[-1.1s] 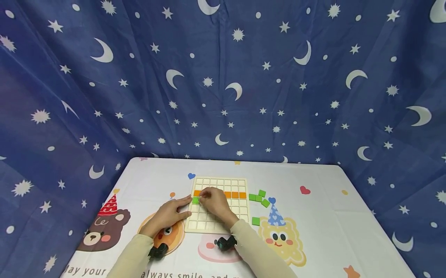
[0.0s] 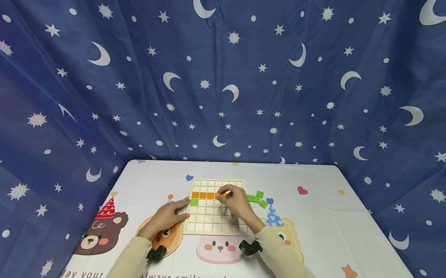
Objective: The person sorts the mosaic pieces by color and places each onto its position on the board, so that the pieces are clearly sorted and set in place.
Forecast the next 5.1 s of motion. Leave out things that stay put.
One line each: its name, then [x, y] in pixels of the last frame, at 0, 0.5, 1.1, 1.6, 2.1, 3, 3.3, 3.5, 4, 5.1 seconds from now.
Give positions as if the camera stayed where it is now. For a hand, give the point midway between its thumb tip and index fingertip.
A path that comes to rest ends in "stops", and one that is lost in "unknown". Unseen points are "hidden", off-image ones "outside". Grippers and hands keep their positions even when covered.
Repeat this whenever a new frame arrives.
green square mosaic tile: [263, 204] [263, 204] [263, 204] [263, 204] [263, 204] [264, 203] [263, 203] [262, 203] [254, 199] [228, 200]
right hand: [216, 196] [229, 196] [245, 196] [257, 197] [263, 198] [263, 203] [262, 203] [262, 203] [255, 200] [228, 198]

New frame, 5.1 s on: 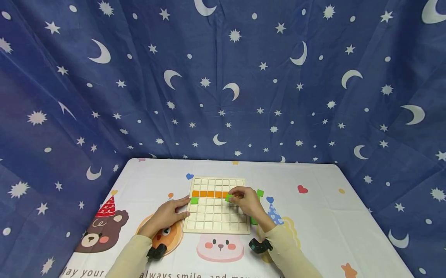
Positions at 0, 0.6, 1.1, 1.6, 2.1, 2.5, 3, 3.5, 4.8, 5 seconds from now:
green square mosaic tile: [229, 198] [215, 201] [205, 201] stops
right hand: [229, 197] [214, 199] [206, 199] [203, 197] [202, 198] [202, 199] [204, 197] [209, 195] [243, 207] [249, 209]

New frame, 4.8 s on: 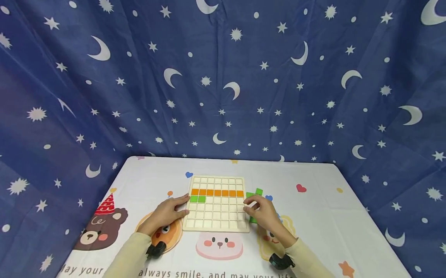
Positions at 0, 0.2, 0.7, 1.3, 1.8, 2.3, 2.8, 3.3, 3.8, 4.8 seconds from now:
green square mosaic tile: [253, 220] [253, 220] [253, 220] [253, 219] [253, 219] [251, 211] [241, 204] [229, 201] [219, 199] [211, 199]
right hand: [243, 206] [248, 208] [253, 213] [253, 216] [255, 218] [253, 209] [243, 203] [230, 199] [220, 197] [212, 197]

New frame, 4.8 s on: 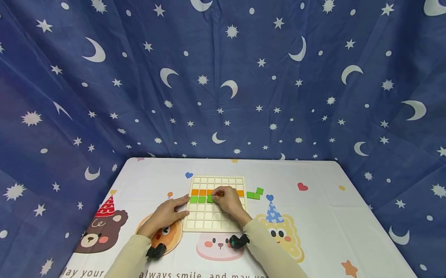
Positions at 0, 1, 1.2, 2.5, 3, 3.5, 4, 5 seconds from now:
right hand: [212, 197] [210, 198] [210, 197] [230, 194] [243, 194] [256, 192] [261, 190] [263, 190]

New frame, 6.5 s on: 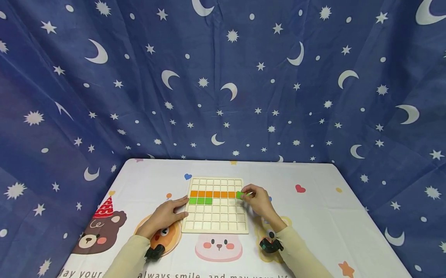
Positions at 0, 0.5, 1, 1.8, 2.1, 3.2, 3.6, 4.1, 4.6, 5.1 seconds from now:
green square mosaic tile: [239, 195] [230, 198] [223, 198] [216, 200] stops
right hand: [240, 195] [232, 196] [223, 197] [217, 198] [217, 199] [219, 195] [225, 194] [232, 192] [242, 192] [252, 194]

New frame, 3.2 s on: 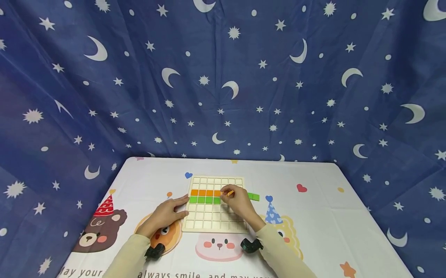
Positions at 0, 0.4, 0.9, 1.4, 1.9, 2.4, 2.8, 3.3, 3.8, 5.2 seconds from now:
green square mosaic tile: [256, 198] [256, 198] [256, 198] [256, 198] [256, 198] [256, 198] [256, 198] [256, 197] [258, 195] [242, 194]
right hand: [220, 194] [225, 194] [232, 192] [242, 192] [252, 194] [257, 194] [256, 195] [256, 196] [258, 196] [243, 194]

